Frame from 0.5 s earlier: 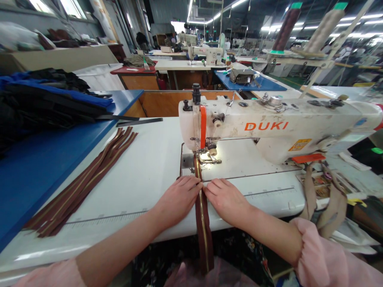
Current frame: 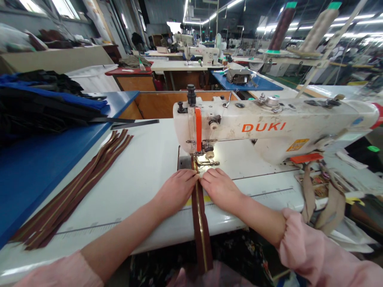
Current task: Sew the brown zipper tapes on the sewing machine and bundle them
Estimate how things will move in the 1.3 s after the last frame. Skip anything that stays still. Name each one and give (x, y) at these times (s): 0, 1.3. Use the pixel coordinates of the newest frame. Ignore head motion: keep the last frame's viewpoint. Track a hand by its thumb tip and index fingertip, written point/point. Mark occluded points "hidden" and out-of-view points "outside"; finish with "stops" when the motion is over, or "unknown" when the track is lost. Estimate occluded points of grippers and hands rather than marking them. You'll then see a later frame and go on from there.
brown zipper tape: (200, 214) (186, 212)
right hand: (203, 187)/(203, 187) (205, 177)/(200, 177)

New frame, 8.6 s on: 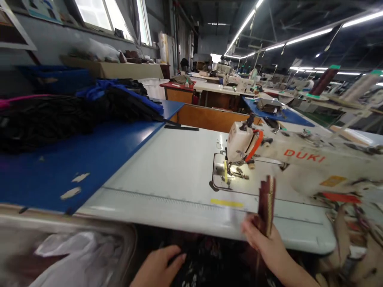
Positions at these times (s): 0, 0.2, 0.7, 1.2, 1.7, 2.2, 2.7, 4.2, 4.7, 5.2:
bundle of brown zipper tapes: (263, 235) (232, 267) (276, 268) (257, 250) (287, 258) (331, 271) (342, 279) (321, 267) (331, 265) (343, 253)
black fabric strip: hidden hidden (220, 216) (193, 178) (178, 213) (243, 175) (269, 186) (249, 204) (248, 216) (213, 201)
right hand: (243, 219)/(243, 232) (199, 273)/(191, 249) (234, 230)/(240, 229) (226, 221)/(226, 210) (252, 185)/(236, 165) (305, 182)/(281, 187) (307, 177)/(275, 183) (283, 173)/(274, 155) (339, 135)/(310, 132) (342, 180)/(325, 174)

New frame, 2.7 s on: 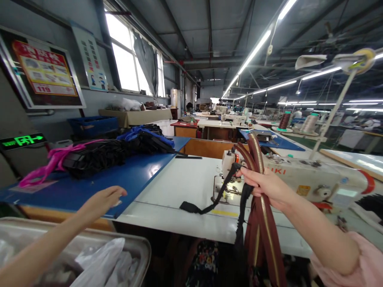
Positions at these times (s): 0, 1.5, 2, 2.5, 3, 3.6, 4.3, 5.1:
bundle of brown zipper tapes: (261, 211) (249, 204) (248, 198) (282, 217) (255, 218) (197, 218) (188, 210) (182, 211)
black fabric strip: (232, 177) (224, 185) (222, 188) (210, 192) (200, 202) (176, 217) (180, 212) (191, 202)
left hand: (137, 191)/(135, 198) (224, 162)/(228, 165) (238, 182)/(235, 190) (205, 197)/(199, 210) (202, 210)/(198, 209) (192, 211)/(191, 209) (195, 203)/(194, 203) (188, 204)/(193, 205)
right hand: (240, 168)/(238, 178) (229, 166)/(234, 163) (239, 152)/(241, 152) (271, 175)/(273, 176) (239, 180)/(241, 184) (185, 185)/(188, 186) (182, 180)/(185, 186) (194, 210)/(198, 215)

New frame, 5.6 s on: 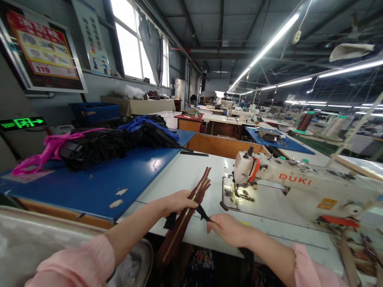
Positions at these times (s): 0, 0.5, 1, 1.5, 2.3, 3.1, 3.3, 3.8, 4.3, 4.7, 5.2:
bundle of brown zipper tapes: (187, 214) (190, 214) (194, 213) (195, 214) (200, 215) (200, 197) (202, 204) (202, 211) (203, 221) (198, 216) (204, 195)
black fabric strip: (202, 213) (212, 231) (207, 234) (208, 233) (203, 209) (206, 200) (208, 205) (213, 237) (207, 213) (204, 209) (192, 215)
left hand: (197, 207)/(196, 207) (201, 213)/(206, 212) (204, 212)/(203, 200) (201, 209)/(202, 207) (186, 221)/(192, 224) (200, 197)/(204, 198) (200, 205)/(204, 206) (206, 248)/(212, 254) (210, 219)/(205, 232) (206, 211)/(201, 219) (198, 193)/(196, 201)
right hand: (210, 224)/(208, 233) (195, 198)/(200, 206) (202, 191)/(204, 202) (201, 190)/(207, 203) (207, 201)/(210, 210) (212, 213)/(209, 231) (210, 217)/(210, 234) (217, 234)/(226, 248) (213, 214)/(210, 234) (212, 221)/(213, 235) (181, 185)/(190, 195)

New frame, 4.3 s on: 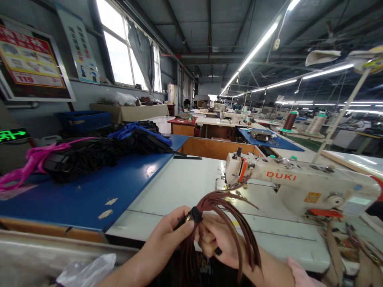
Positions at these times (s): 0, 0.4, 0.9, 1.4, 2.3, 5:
bundle of brown zipper tapes: (191, 223) (189, 219) (195, 198) (192, 224) (192, 222) (183, 215)
black fabric strip: (196, 216) (194, 212) (183, 219) (182, 204) (191, 211) (194, 207)
left hand: (198, 221)/(195, 234) (196, 214)/(192, 222) (189, 196)/(188, 205) unknown
right hand: (201, 216)/(200, 237) (201, 223)/(203, 237) (172, 190)/(181, 199) (185, 215)/(185, 214) (189, 221)/(189, 216) (199, 209)/(197, 207)

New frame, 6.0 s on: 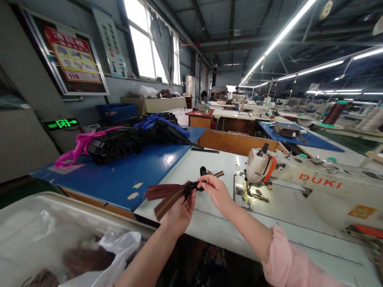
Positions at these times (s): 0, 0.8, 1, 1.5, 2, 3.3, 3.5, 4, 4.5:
bundle of brown zipper tapes: (181, 191) (187, 212) (191, 213) (196, 210) (192, 195) (202, 203) (201, 202) (202, 208) (208, 208)
black fabric strip: (191, 187) (191, 188) (193, 186) (202, 183) (209, 182) (213, 187) (211, 186) (212, 189) (214, 190)
left hand: (187, 196)/(190, 188) (193, 185)/(192, 190) (196, 184)/(194, 187) (198, 183)/(201, 180) (202, 190)/(204, 193) (205, 188)/(213, 186) (202, 184)/(209, 185) (203, 184)/(206, 189) (200, 188)/(205, 190)
right hand: (202, 184)/(198, 181) (192, 192)/(191, 191) (196, 194)/(191, 194) (196, 179)/(199, 186) (201, 183)/(202, 183) (212, 184)/(212, 188) (212, 187)/(211, 189) (217, 178)/(218, 189) (226, 183)/(226, 193)

